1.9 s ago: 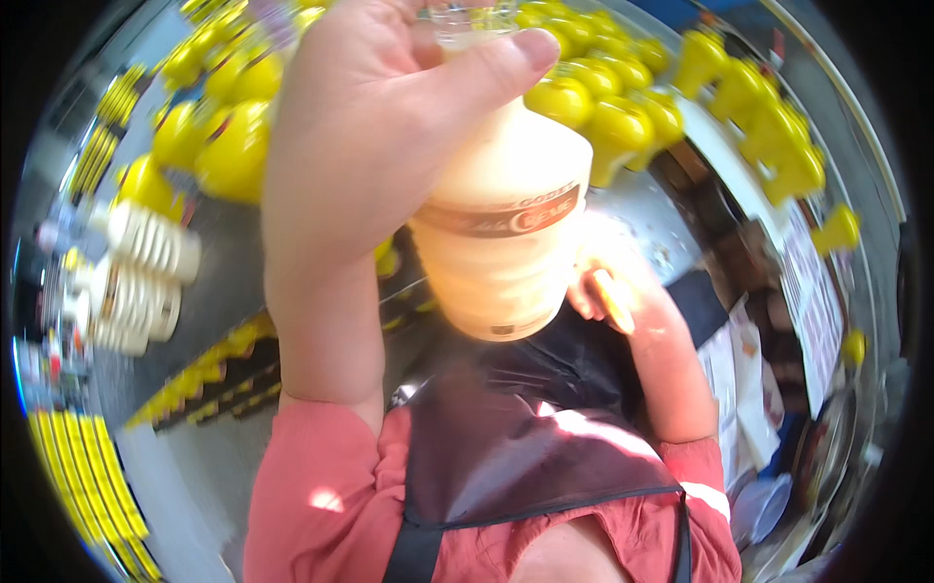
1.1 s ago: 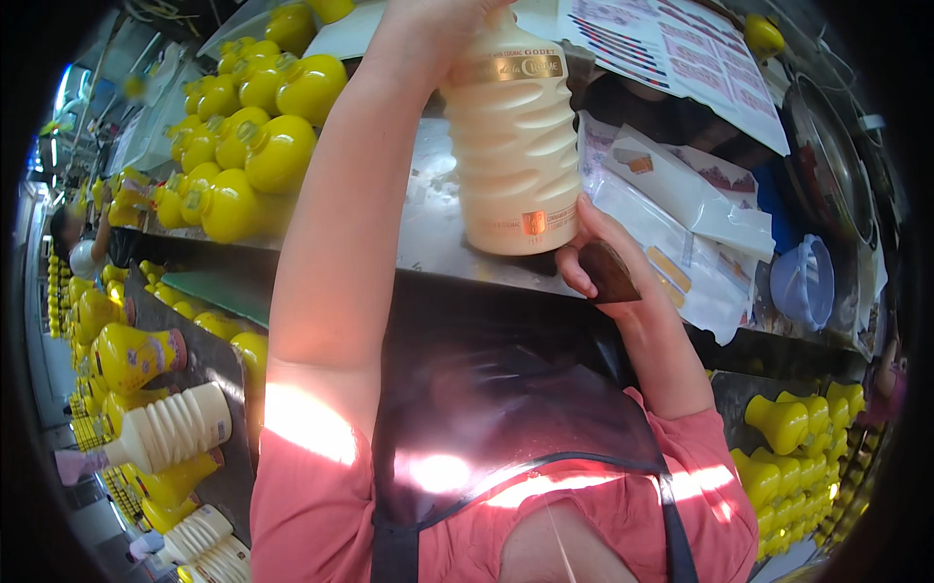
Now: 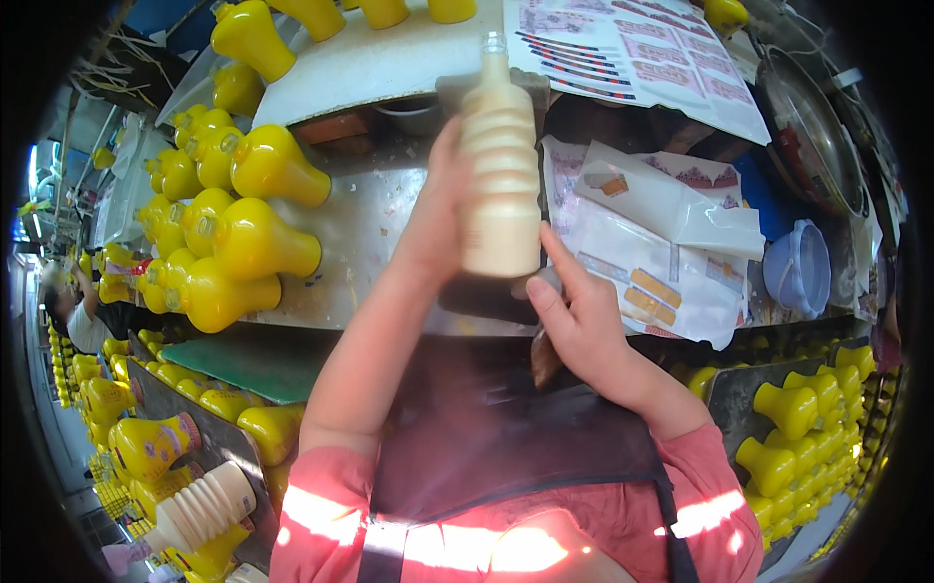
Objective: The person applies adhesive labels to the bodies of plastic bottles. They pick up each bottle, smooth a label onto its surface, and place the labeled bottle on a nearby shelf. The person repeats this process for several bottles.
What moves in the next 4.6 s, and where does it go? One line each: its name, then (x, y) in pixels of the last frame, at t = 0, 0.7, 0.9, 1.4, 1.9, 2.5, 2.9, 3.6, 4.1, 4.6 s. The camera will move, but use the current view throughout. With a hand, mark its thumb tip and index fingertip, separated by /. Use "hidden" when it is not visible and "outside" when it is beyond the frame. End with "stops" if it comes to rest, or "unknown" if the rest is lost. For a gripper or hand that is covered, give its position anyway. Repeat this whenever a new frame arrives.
brown flat scraper: (544, 354) (573, 283) (566, 286) (573, 281) (685, 301) (677, 353) (680, 336) (713, 285) (702, 290) (704, 271)
left hand: (467, 148)/(478, 125) (482, 181)/(465, 140) (490, 195)/(449, 145) (482, 212)/(439, 151) (486, 243)/(434, 174) (475, 259)/(423, 187) (486, 259)/(445, 194) (635, 305)/(660, 271) (638, 279)/(653, 244) (657, 259)/(672, 232)
right hand: (532, 284)/(539, 229) (546, 222)/(559, 171) (540, 230)/(553, 184) (542, 224)/(545, 187) (697, 240)/(690, 235) (697, 308)/(700, 296) (699, 286)/(702, 272) (725, 240)/(723, 220) (704, 245)/(703, 231) (705, 228)/(702, 212)

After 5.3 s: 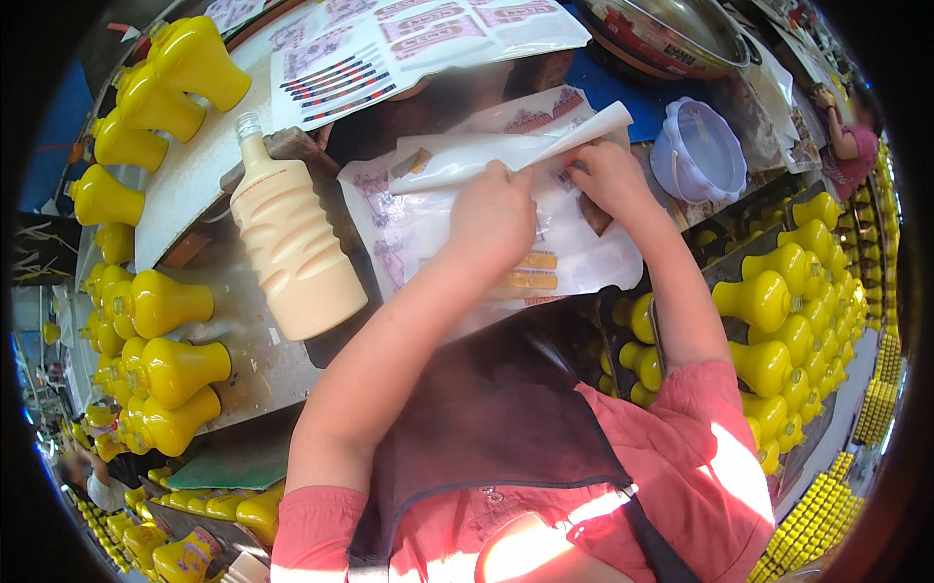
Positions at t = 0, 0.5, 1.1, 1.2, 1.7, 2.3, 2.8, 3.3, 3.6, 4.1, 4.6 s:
brown flat scraper: (595, 213) (597, 215) (623, 247) (605, 266) (724, 175) (626, 207) (401, 320) (418, 328) (408, 339) (415, 333) (417, 339)
barcode label: hidden hidden (544, 200) (537, 203) (702, 133) (569, 138) (332, 297) (338, 295) stops
left hand: (526, 202)/(528, 174) (523, 199)/(524, 176) (531, 203)/(528, 202) (528, 208)/(526, 203) (351, 323)/(265, 301) (363, 314)/(288, 281) (334, 313)/(290, 276) (304, 305)/(287, 280) (306, 302)/(290, 279) (311, 302)/(292, 278) (318, 307)/(291, 278)
right hand: (575, 172)/(570, 163) (578, 174)/(574, 168) (581, 181)/(575, 187) (563, 192)/(558, 195) (715, 136)/(722, 139) (594, 139)/(598, 131) (340, 286)/(349, 280) (346, 265)/(369, 221) (344, 301)/(370, 218) (353, 299)/(374, 216) (353, 293)/(374, 224)

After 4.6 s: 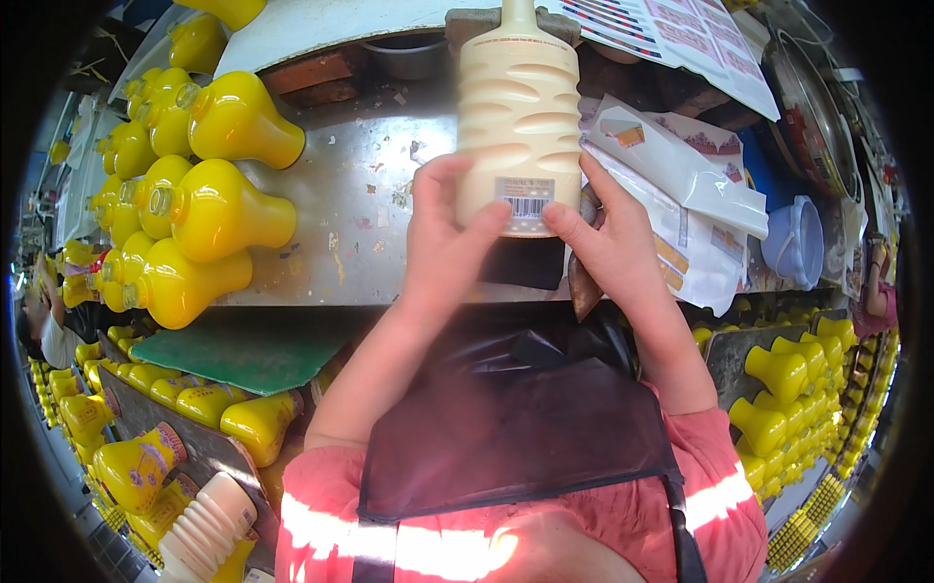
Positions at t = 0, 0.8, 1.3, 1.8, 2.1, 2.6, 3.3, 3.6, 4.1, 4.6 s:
brown flat scraper: (584, 283) (587, 279) (587, 283) (587, 283) (589, 283) (617, 268) (605, 298) (586, 289) (577, 289) (578, 288)
barcode label: (524, 204) (527, 208) (530, 207) (529, 207) (529, 207) (556, 204) (508, 211) (521, 208) stops
left hand: (503, 203)/(469, 157) (507, 207)/(466, 163) (512, 211)/(468, 163) (513, 209)/(470, 162) (520, 228)/(457, 155) (537, 236)/(475, 160) (497, 235)/(452, 169) (501, 228)/(452, 171) (501, 206)/(455, 166) (495, 208)/(453, 168)
right hand: (549, 207)/(575, 152) (550, 211)/(573, 159) (547, 212)/(570, 155) (546, 215)/(570, 156) (555, 207)/(574, 159) (595, 205)/(572, 176) (593, 233)/(569, 185) (553, 219)/(559, 172) (541, 220)/(562, 166) (543, 213)/(565, 169)

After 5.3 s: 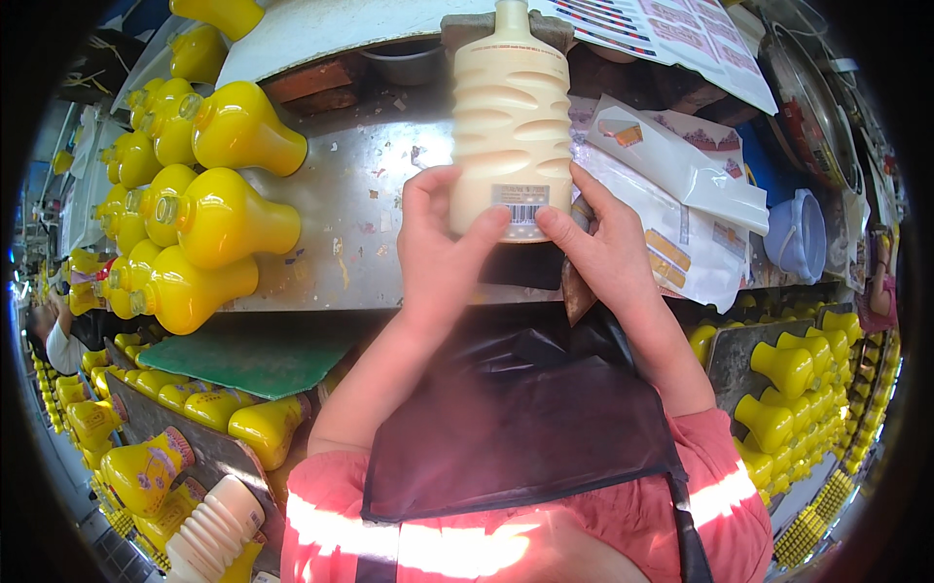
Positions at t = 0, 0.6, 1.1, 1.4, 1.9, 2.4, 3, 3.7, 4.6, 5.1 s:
cream ribbed bottle: (511, 131) (509, 131) (508, 130) (509, 130) (509, 131) (512, 127) (514, 124) (513, 126) (513, 125) (491, 138)
brown flat scraper: (578, 287) (576, 285) (589, 269) (554, 204) (582, 221) (482, 258) (551, 237) (523, 246) (480, 260) (571, 195)
barcode label: (520, 210) (518, 212) (519, 211) (512, 208) (519, 210) (522, 207) (521, 200) (524, 205) (522, 207) (517, 231)
left hand: (502, 210)/(458, 173) (509, 222)/(453, 172) (510, 223)/(453, 172) (517, 225)/(453, 172) (504, 203)/(450, 164) (457, 193)/(459, 168) (505, 194)/(453, 143) (494, 173)/(448, 141) (447, 110)/(457, 98) (426, 25)/(473, 34)
right hand: (541, 213)/(559, 168) (542, 210)/(562, 168) (572, 179)/(568, 162) (564, 193)/(564, 161) (567, 224)/(582, 188) (528, 276)/(499, 258) (560, 205)/(580, 186) (552, 263)/(538, 252) (553, 243)/(521, 224) (584, 222)/(581, 195)

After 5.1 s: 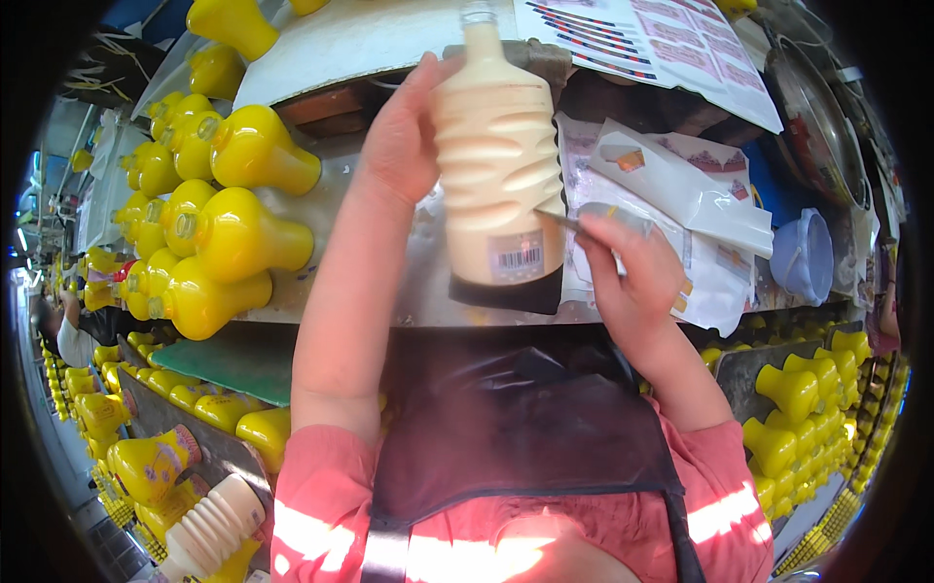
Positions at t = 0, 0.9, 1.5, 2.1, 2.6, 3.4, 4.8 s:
cream ribbed bottle: (496, 163) (455, 200) outside outside stops
cream ribbed bottle: hidden outside outside outside outside outside (494, 184)
brown flat scraper: (566, 223) (551, 290) (413, 225) (268, 275) (280, 288) (316, 235) (582, 332)
left hand: (428, 56)/(476, 62) (386, 162)/(366, 155) outside outside outside outside (501, 33)/(420, 24)
right hand: (580, 249)/(574, 224) (562, 287)/(550, 284) (426, 223)/(392, 183) (261, 276)/(234, 258) (275, 289)/(251, 276) (307, 235)/(281, 217) (534, 271)/(550, 164)

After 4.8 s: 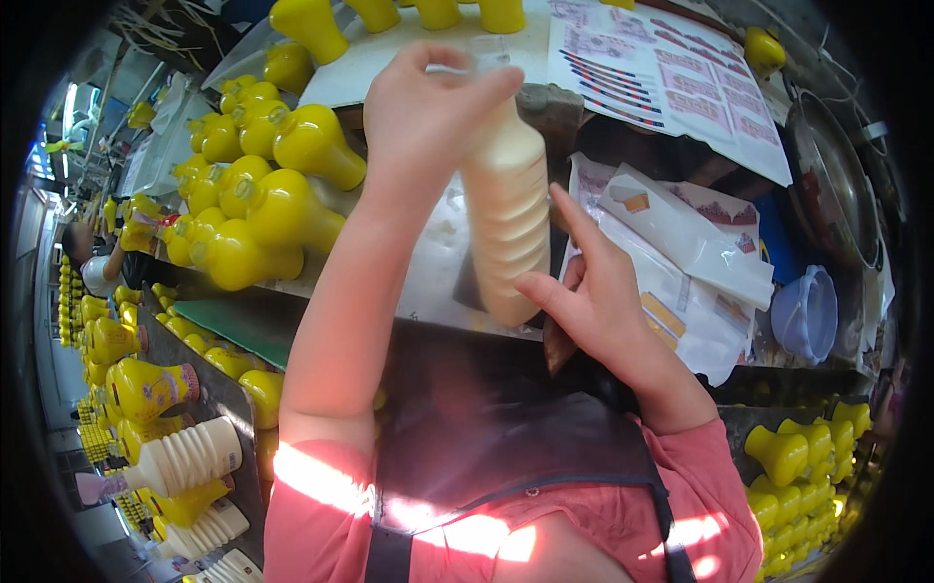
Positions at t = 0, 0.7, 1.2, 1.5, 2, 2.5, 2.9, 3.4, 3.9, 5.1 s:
cream ribbed bottle: (505, 204) (521, 191) (521, 188) (523, 185) (518, 189) (461, 187) (514, 187) (525, 188) (521, 181) (521, 181)
brown flat scraper: (559, 341) (590, 278) (558, 304) (569, 299) (557, 315) (530, 361) (559, 316) (625, 339) (650, 406) (648, 392)
left hand: (515, 78)/(459, 63) (507, 195)/(473, 139) (518, 216)/(480, 149) (518, 220)/(479, 151) (484, 207)/(490, 159) (428, 189)/(487, 160) (520, 210)/(473, 154) (522, 210)/(478, 151) (567, 300)/(586, 259) (623, 349)/(638, 321)
right hand: (523, 279)/(553, 192) (556, 212)/(548, 183) (550, 225)/(563, 193) (554, 222)/(561, 193) (545, 244)/(561, 200) (512, 300)/(509, 243) (546, 252)/(570, 203) (631, 277)/(625, 265) (671, 366)/(678, 352) (659, 345)/(662, 337)

